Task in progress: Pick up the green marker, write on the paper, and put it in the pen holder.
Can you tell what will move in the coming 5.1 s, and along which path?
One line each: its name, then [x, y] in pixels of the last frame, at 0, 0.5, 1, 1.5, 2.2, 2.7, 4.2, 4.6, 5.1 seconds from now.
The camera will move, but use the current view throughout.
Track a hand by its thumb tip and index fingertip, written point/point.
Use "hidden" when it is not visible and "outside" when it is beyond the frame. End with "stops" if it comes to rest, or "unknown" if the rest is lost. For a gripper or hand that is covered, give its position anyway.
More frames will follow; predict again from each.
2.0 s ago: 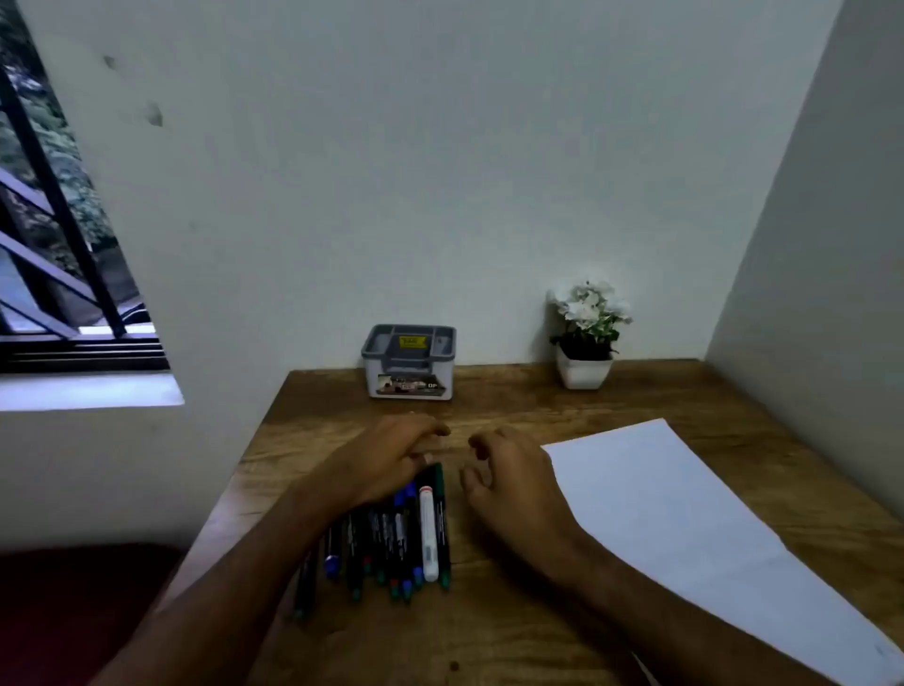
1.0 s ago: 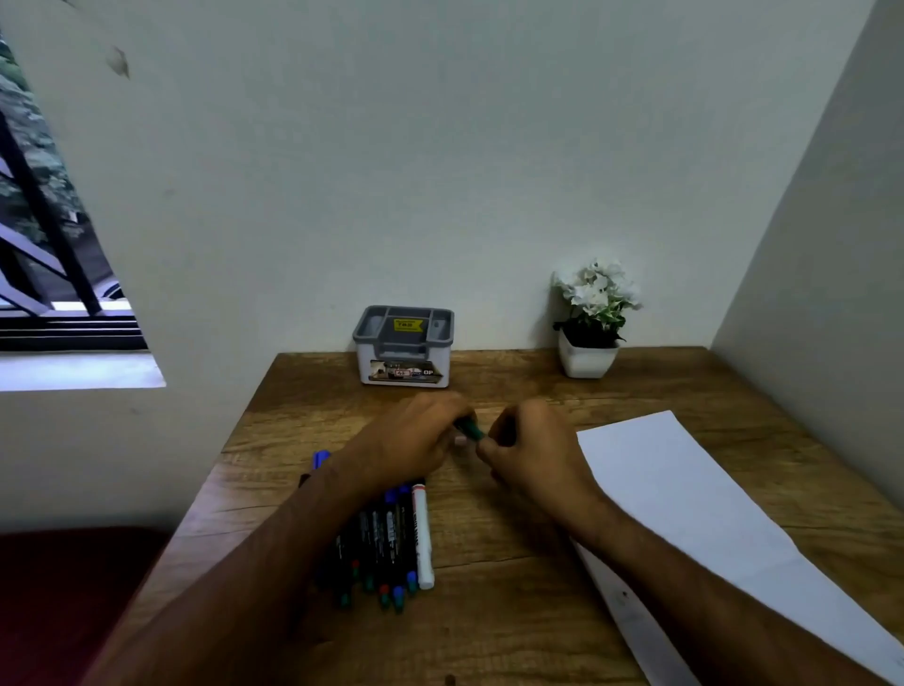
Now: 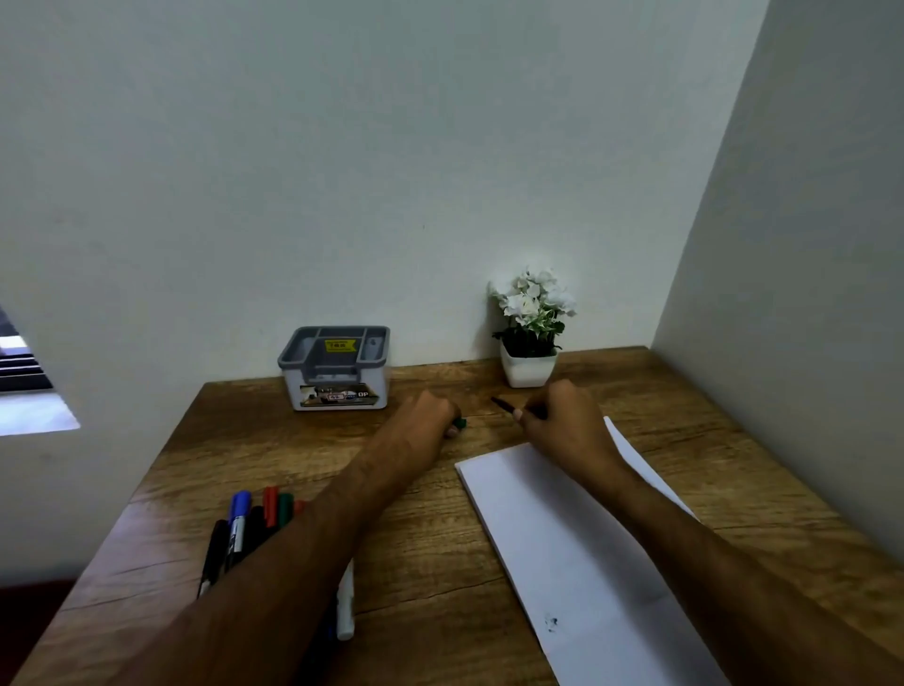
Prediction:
green marker with black barrel: [528, 413] [541, 389] [547, 482] [592, 461] [559, 486] [557, 491] [564, 482] stops
white paper sheets: [593, 559] [593, 559] [673, 601] [694, 598] [670, 574] [656, 565] stops
left hand: [454, 425]/[458, 425] [466, 436]/[478, 429] [469, 476]/[485, 471] [504, 500]/[519, 446] [497, 494]/[530, 472] stops
right hand: [516, 411]/[525, 428] [534, 421]/[528, 398] [520, 478]/[517, 464] [564, 472]/[556, 466] [521, 493]/[521, 480] [520, 502]/[513, 492] [526, 494]/[527, 499] stops

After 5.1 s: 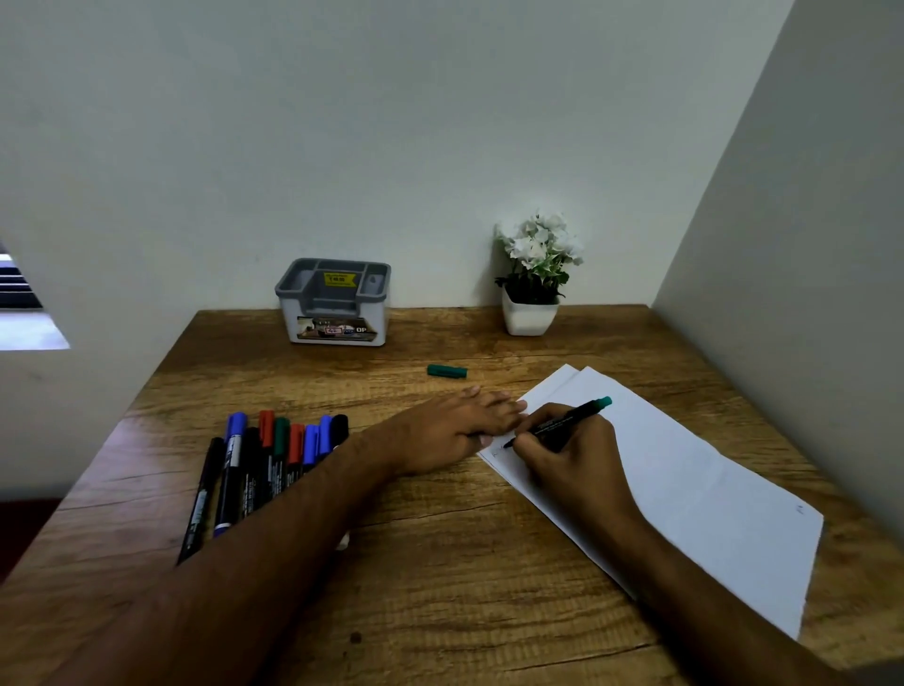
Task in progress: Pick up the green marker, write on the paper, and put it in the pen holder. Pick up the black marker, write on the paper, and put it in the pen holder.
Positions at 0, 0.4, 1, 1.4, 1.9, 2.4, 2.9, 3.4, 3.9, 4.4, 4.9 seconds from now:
green marker with black barrel: [559, 423] [573, 413] [589, 363] [571, 366] [561, 360] [541, 353] [422, 314] [359, 239] [372, 282] stops
green marker cap: [446, 371] [446, 371] [456, 371] [455, 367] [480, 358] [490, 353] [390, 284] [350, 211] [376, 271] [379, 279] [379, 279]
black marker with white barrel: [342, 481] [342, 481] [342, 481] [342, 481] [342, 481] [342, 481] [342, 481] [342, 481] [342, 481] [342, 481] [310, 503]
left hand: [490, 432]/[524, 407] [490, 430]/[523, 399] [457, 379]/[469, 357] [456, 369]/[461, 364] [481, 368]/[492, 353] [481, 355]/[505, 340] [407, 307]/[403, 282] [352, 236]/[354, 215] [362, 290]/[367, 269] [362, 344]/[370, 327] [346, 408]/[370, 396]
right hand: [522, 429]/[524, 435] [537, 420]/[536, 435] [559, 360]/[552, 361] [547, 359]/[540, 356] [541, 353]/[531, 351] [512, 345]/[512, 359] [449, 339]/[448, 330] [390, 269]/[392, 258] [408, 307]/[407, 295] [376, 379]/[369, 373] [343, 451]/[367, 444]

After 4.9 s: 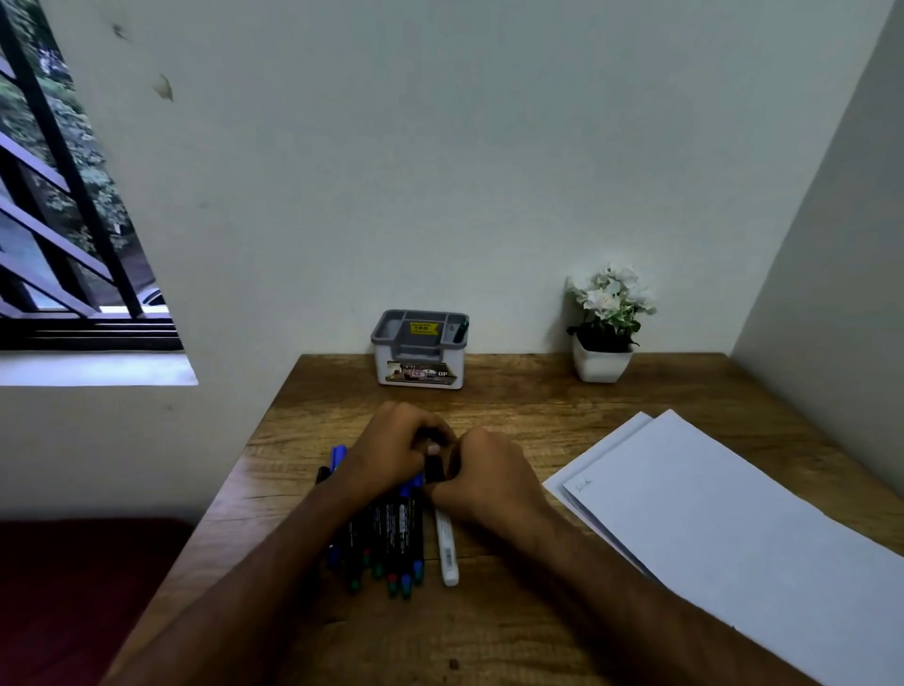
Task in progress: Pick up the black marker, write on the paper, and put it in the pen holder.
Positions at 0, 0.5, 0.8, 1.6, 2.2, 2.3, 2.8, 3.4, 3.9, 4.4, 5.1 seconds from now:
black marker with white barrel: [442, 521] [523, 424] [575, 426] [651, 437] [696, 422] [690, 441] [672, 457] [651, 470] stops
black marker cap: [434, 467] [490, 416] [537, 415] [540, 421] stops
white paper sheets: [727, 540] [727, 540] [727, 540] [727, 540] [727, 540] [773, 567] [770, 558] [766, 546] stops
left hand: [433, 446]/[455, 436] [496, 425]/[514, 413] [528, 416]/[557, 407] [550, 435]/[563, 412] [583, 462]/[608, 441] [578, 466]/[605, 448] [576, 480]/[596, 468] [576, 484]/[607, 454] stops
right hand: [434, 486]/[457, 479] [501, 427]/[513, 436] [551, 420]/[581, 451] [621, 407]/[615, 381] [648, 423]/[641, 421] [641, 441]/[638, 443] [628, 457]/[621, 454] [608, 476]/[609, 479] [608, 475]/[611, 479] [612, 476]/[615, 482] [616, 472]/[618, 471]

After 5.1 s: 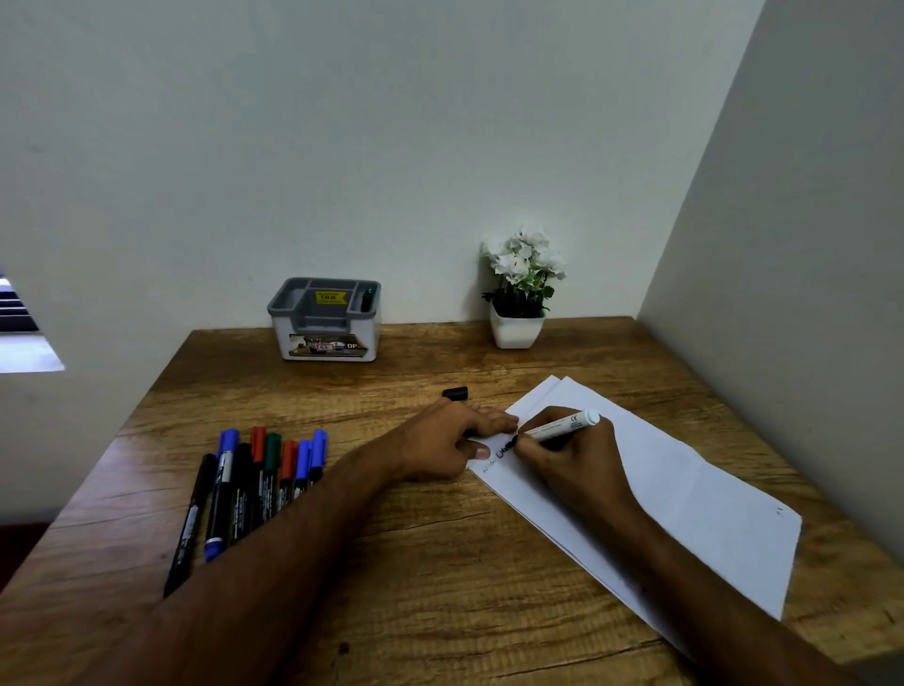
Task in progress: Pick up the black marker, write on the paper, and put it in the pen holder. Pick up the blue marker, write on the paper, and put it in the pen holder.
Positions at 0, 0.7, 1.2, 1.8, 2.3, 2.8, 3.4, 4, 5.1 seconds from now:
black marker with white barrel: [554, 430] [574, 396] [553, 383] [547, 377] [529, 359] [438, 337] [326, 283] [334, 275] [343, 307]
black marker cap: [455, 393] [456, 392] [456, 391] [468, 376] [474, 367] [398, 327] [312, 247] [326, 244] [342, 295]
left hand: [484, 448]/[515, 415] [481, 422]/[502, 394] [459, 396]/[462, 392] [464, 384]/[476, 373] [465, 369]/[492, 356] [399, 336]/[397, 308] [305, 267]/[303, 240] [323, 261]/[323, 245] [320, 311]/[326, 291]
right hand: [521, 436]/[522, 435] [543, 397]/[542, 411] [525, 383]/[521, 384] [528, 369]/[515, 372] [513, 345]/[502, 362] [450, 341]/[451, 334] [347, 295]/[350, 277] [367, 325]/[368, 312] [356, 355]/[351, 343]

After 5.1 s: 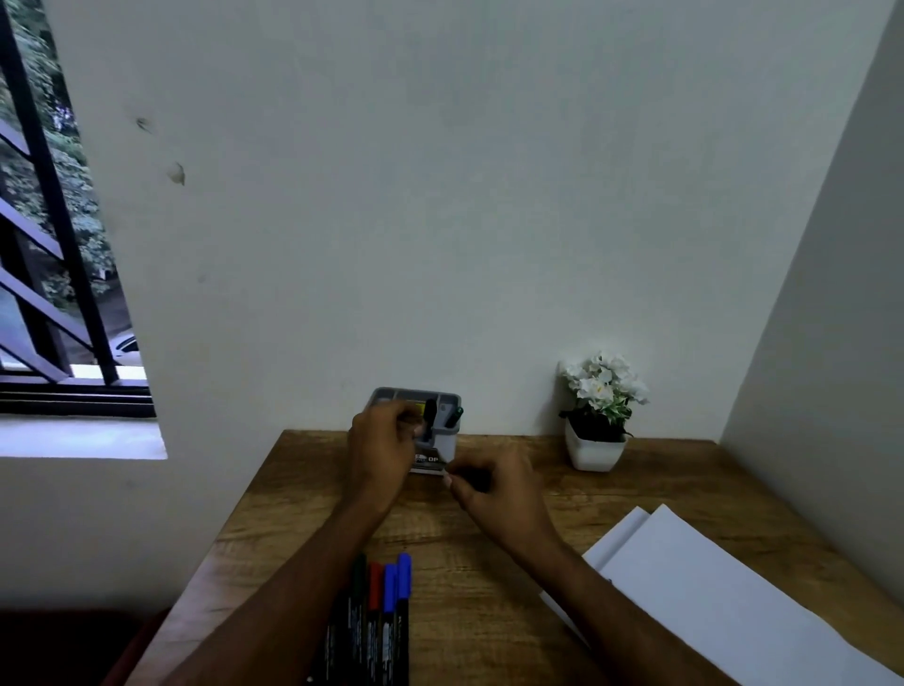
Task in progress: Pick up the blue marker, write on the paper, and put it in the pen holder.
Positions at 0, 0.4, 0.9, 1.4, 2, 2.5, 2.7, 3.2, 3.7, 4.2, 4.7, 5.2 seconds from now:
blue marker with black barrel: [403, 628] [403, 628] [423, 659] [489, 561] [598, 563] [633, 541] [640, 543] [720, 539] [716, 587] [699, 585] stops
blue marker cap: [404, 576] [404, 576] [416, 578] [459, 533] [547, 538] [538, 534] [542, 535] [542, 539] stops
white paper sheets: [706, 611] [706, 611] [706, 611] [706, 611] [706, 611] [706, 611] [706, 611] [706, 611] outside outside stops
left hand: [412, 427]/[419, 408] [411, 533]/[438, 509] [403, 566]/[435, 541] [460, 537]/[473, 527] [536, 533]/[553, 525] [541, 542]/[549, 518] [541, 543]/[546, 513] [600, 556]/[610, 528] [597, 593]/[610, 551] [594, 586]/[610, 552] stops
right hand: [447, 476]/[442, 462] [431, 547]/[425, 549] [408, 596]/[433, 586] [469, 542]/[477, 536] [549, 537]/[589, 584] [600, 527]/[591, 517] [611, 528]/[600, 500] [665, 532]/[659, 504] [652, 575]/[646, 570] [633, 579]/[630, 571] stops

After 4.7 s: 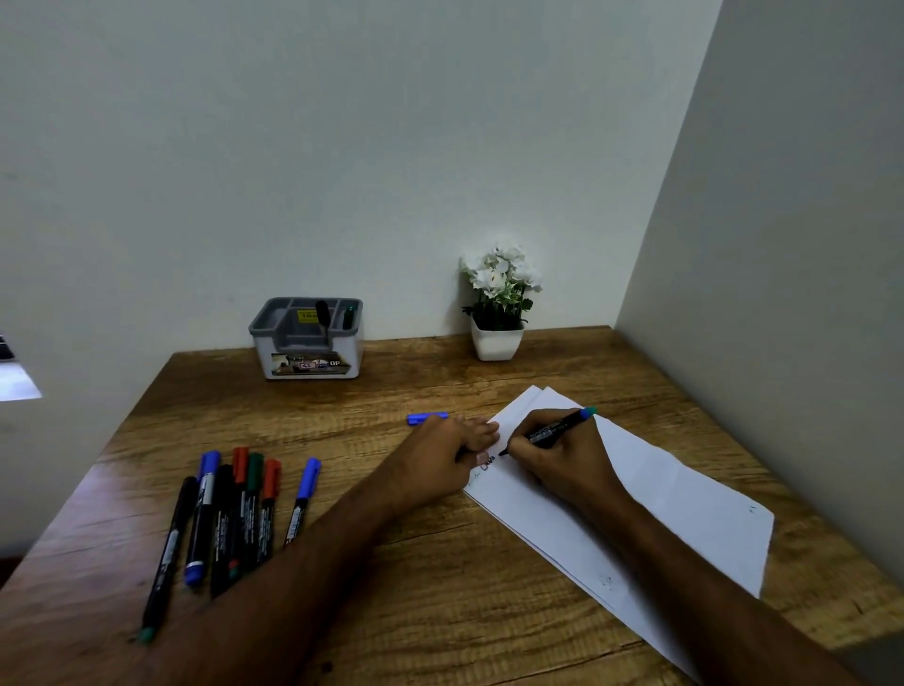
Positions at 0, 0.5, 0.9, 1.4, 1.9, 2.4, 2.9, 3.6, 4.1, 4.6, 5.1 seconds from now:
blue marker with black barrel: [551, 430] [549, 428] [552, 427] [555, 425] [557, 403] [530, 392] [526, 387] [497, 378] [412, 366] [314, 329] [293, 307]
blue marker cap: [427, 419] [427, 419] [427, 419] [427, 419] [430, 416] [433, 413] [435, 398] [450, 388] [352, 366] [275, 311] [267, 276]
left hand: [484, 454]/[500, 426] [483, 454]/[501, 426] [484, 455]/[500, 426] [482, 454]/[498, 427] [479, 435]/[491, 413] [435, 417]/[431, 420] [433, 408]/[435, 390] [440, 393]/[454, 389] [377, 375]/[375, 357] [301, 333]/[296, 309] [289, 299]/[288, 282]
right hand: [514, 441]/[510, 441] [516, 437]/[511, 436] [517, 435]/[513, 434] [520, 434]/[516, 433] [524, 415]/[518, 413] [497, 400]/[497, 401] [497, 386]/[490, 382] [464, 378]/[476, 386] [417, 367]/[414, 362] [313, 337]/[313, 320] [321, 345]/[321, 323]

